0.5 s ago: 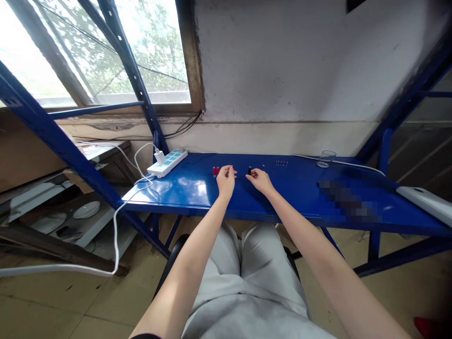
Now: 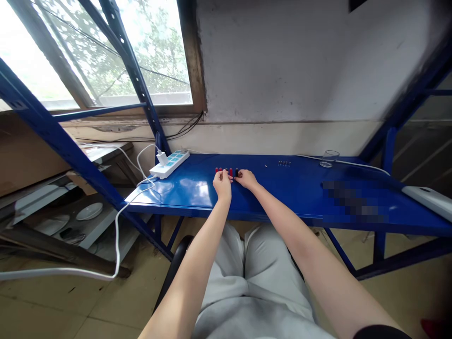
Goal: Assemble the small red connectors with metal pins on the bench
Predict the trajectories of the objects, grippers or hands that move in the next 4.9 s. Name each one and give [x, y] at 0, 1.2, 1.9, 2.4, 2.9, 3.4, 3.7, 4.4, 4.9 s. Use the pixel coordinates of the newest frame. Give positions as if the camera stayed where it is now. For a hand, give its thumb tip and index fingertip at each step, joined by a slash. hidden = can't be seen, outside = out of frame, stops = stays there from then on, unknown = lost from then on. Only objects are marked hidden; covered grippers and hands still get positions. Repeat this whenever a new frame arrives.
small black connector: [236, 172] [238, 172] [238, 172] [238, 172] [237, 173] [244, 177] stops
left hand: [225, 170]/[228, 174] [243, 179]/[244, 184] [243, 179]/[245, 184] [229, 174]/[233, 178] [228, 174]/[231, 177] [241, 174]/[242, 175] [241, 175]/[242, 175] [244, 175]/[245, 175] [241, 173]/[242, 183]
right hand: [235, 178]/[237, 177] [252, 181]/[248, 183] [252, 181]/[248, 182] [246, 180]/[244, 180] [235, 177]/[237, 176] [249, 179]/[244, 176] [251, 175]/[248, 177] [253, 172]/[254, 183] [251, 173]/[253, 184]

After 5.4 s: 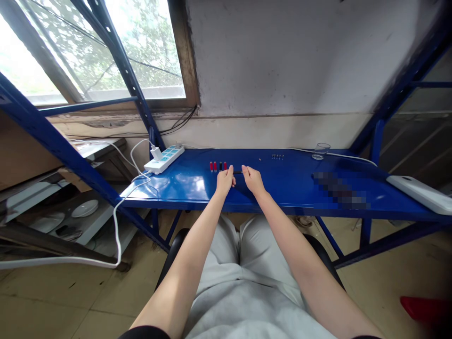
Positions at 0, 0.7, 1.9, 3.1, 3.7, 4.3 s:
small black connector: [237, 172] [239, 170] [235, 169] [234, 172] [246, 164] [251, 161]
left hand: [233, 165]/[234, 180] [236, 167]/[236, 172] stops
right hand: [243, 167]/[246, 178] [245, 166]/[246, 175] [260, 161]/[255, 171] [235, 176]/[235, 177] [243, 166]/[244, 169] [251, 165]/[251, 166]

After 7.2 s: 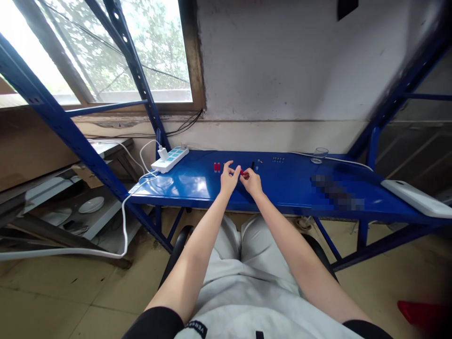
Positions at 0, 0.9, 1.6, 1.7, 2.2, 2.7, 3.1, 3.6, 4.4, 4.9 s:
left hand: [238, 168]/[234, 162] [239, 169]/[238, 171] [238, 169]/[237, 171] [238, 169]/[237, 171] [238, 169]/[237, 171] [235, 168]/[235, 170] [239, 170]/[239, 172] [239, 169]/[238, 170] [235, 174]/[238, 173] [232, 173]/[235, 172]
right hand: [241, 176]/[242, 175] [248, 171]/[245, 171] [247, 171]/[245, 170] [247, 170]/[245, 169] [248, 170]/[247, 171] [249, 169]/[247, 172] [252, 168]/[249, 166] [241, 175]/[239, 175] [237, 180]/[238, 181] [242, 173]/[243, 177]

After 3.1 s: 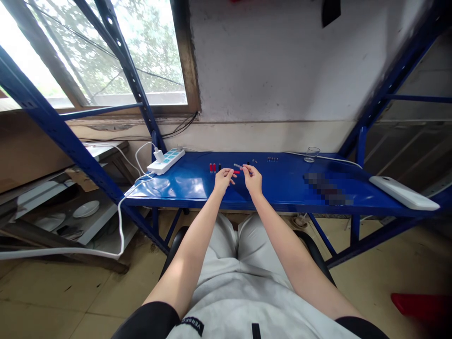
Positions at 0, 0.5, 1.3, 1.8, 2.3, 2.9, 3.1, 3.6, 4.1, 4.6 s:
small red connector: [236, 172] [235, 175] [233, 176] [237, 173] [252, 167] [247, 167] stops
left hand: [233, 170]/[233, 171] [233, 169]/[233, 170] [230, 174]/[233, 172] [227, 173]/[229, 172] [229, 174]/[231, 173] [229, 174]/[232, 173] [230, 174]/[232, 173] [230, 174]/[232, 173] [223, 173]/[225, 170] [225, 176]/[220, 164]
right hand: [246, 168]/[243, 166] [235, 174]/[233, 175] [231, 180]/[232, 181] [236, 173]/[238, 176] [253, 169]/[254, 170] [247, 168]/[249, 170] [247, 169]/[249, 169] [252, 171]/[252, 171] [251, 171]/[253, 172] [245, 165]/[243, 164]

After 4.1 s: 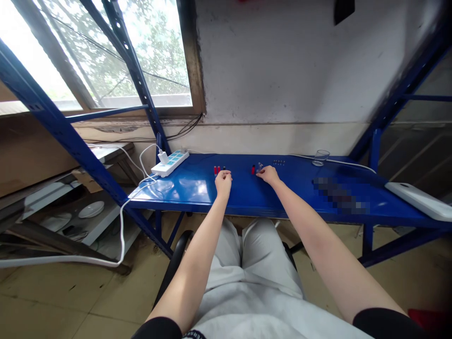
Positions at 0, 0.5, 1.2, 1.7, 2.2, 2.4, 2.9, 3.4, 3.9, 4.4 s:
small black connector: [225, 169] hidden hidden [237, 172] [242, 174] [242, 174] [242, 174] [240, 176] stops
left hand: [228, 176]/[230, 173] [230, 180]/[225, 167] [229, 173]/[231, 170] [235, 170]/[237, 169] [239, 172]/[240, 172] [239, 172]/[240, 172] [239, 172]/[240, 174] [236, 171]/[237, 178] stops
right hand: [256, 175]/[259, 175] [251, 169]/[249, 168] [247, 175]/[245, 172] [244, 174]/[244, 174] [246, 174]/[246, 179] stops

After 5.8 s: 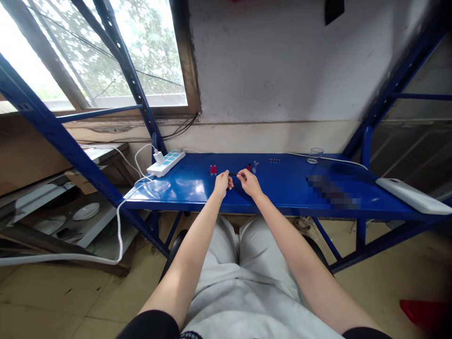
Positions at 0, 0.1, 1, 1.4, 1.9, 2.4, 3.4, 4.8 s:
small black connector: [232, 175] [233, 175] [232, 175] [234, 175] [233, 176] [231, 176] [234, 178] [253, 174]
right hand: [239, 176]/[238, 176] [240, 175]/[238, 175] [239, 175]/[239, 175] [240, 175]/[239, 175] [238, 177]/[237, 176] [240, 174]/[239, 173] [234, 182]/[235, 181] [249, 175]/[251, 176]

